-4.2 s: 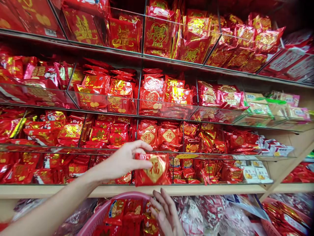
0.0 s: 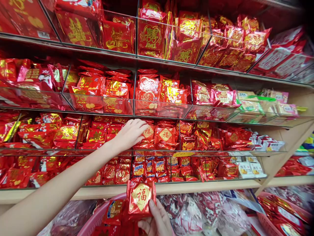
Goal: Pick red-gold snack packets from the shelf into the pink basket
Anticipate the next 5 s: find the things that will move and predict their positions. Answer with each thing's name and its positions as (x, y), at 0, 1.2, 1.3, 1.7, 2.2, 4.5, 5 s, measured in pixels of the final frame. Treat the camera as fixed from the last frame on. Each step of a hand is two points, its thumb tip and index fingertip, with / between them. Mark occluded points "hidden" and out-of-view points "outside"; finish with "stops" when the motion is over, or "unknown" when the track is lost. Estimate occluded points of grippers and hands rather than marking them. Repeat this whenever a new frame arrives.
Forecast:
red snack packet with gold 福 diamond: (141, 197) (171, 164) (172, 162) (174, 149) (172, 141) (134, 197) (141, 195)
left hand: (144, 136)/(149, 128) (143, 134)/(145, 126) (143, 133)/(145, 126) (144, 132)/(142, 129) (143, 130)/(141, 128) unknown
right hand: (149, 201)/(145, 197) (180, 170)/(177, 167) (180, 168)/(177, 167) (181, 153)/(178, 152) (177, 143)/(176, 145) (143, 200)/(137, 200) (148, 200)/(144, 198)

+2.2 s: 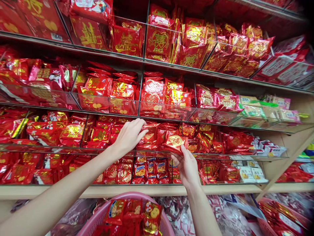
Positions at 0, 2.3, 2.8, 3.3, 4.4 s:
red snack packet with gold 福 diamond: (175, 142) (137, 197) (143, 195) hidden (158, 193)
right hand: (181, 145)/(179, 146) (145, 200)/(140, 200) (150, 200)/(146, 199) unknown

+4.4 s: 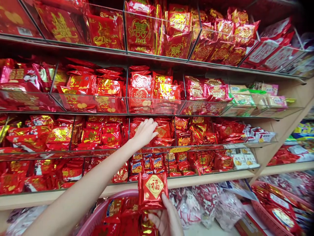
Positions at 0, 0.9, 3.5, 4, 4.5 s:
red snack packet with gold 福 diamond: hidden (139, 202) outside outside hidden
left hand: (157, 132)/(157, 128) (135, 195)/(135, 187) outside outside outside/(124, 211)
right hand: (161, 193)/(155, 194) (150, 209)/(146, 206) unknown

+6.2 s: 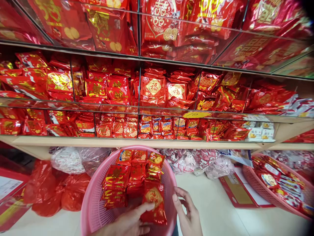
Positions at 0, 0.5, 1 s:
left hand: (155, 203)/(158, 205) (157, 202)/(154, 196) (156, 200)/(154, 198)

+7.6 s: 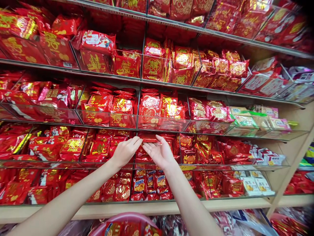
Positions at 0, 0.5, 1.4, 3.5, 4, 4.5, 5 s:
red snack packet with gold 福 diamond: (149, 140) (162, 156) (176, 201) (166, 213) (159, 218) hidden hidden
red snack packet with gold 福 diamond: hidden (146, 146) (148, 146) (141, 204) (138, 217) (146, 219) (151, 223)
left hand: (137, 144)/(142, 142) (148, 173)/(153, 167) (140, 138)/(142, 137) (111, 218)/(129, 206) (115, 235)/(131, 221) outside/(145, 234) outside/(149, 228)
right hand: (156, 136)/(151, 136) (170, 156)/(162, 149) (193, 204)/(176, 196) (182, 215)/(167, 206) (169, 222)/(157, 215) (161, 224)/(154, 221) (159, 227)/(151, 223)

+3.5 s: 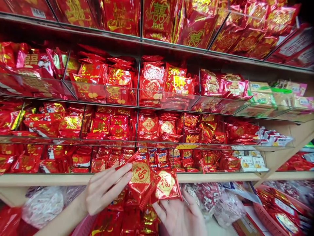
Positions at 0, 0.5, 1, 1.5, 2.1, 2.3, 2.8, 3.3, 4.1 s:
red snack packet with gold 福 diamond: (166, 185) (159, 188) hidden hidden hidden hidden hidden hidden hidden
red snack packet with gold 福 diamond: (141, 178) (139, 187) (147, 189) (151, 192) (145, 204) (144, 207) outside outside outside
left hand: (113, 189)/(129, 180) (119, 200)/(132, 190) (134, 215)/(145, 200) (143, 211)/(149, 196) (145, 223)/(148, 183) (140, 226)/(145, 186) outside/(162, 226) outside/(137, 214) outside/(146, 220)
right hand: (182, 187)/(166, 179) (168, 192)/(157, 186) (161, 192)/(154, 191) (159, 195)/(151, 191) (151, 206)/(146, 200) (148, 213)/(143, 204) outside/(148, 224) outside/(166, 228) outside/(186, 234)

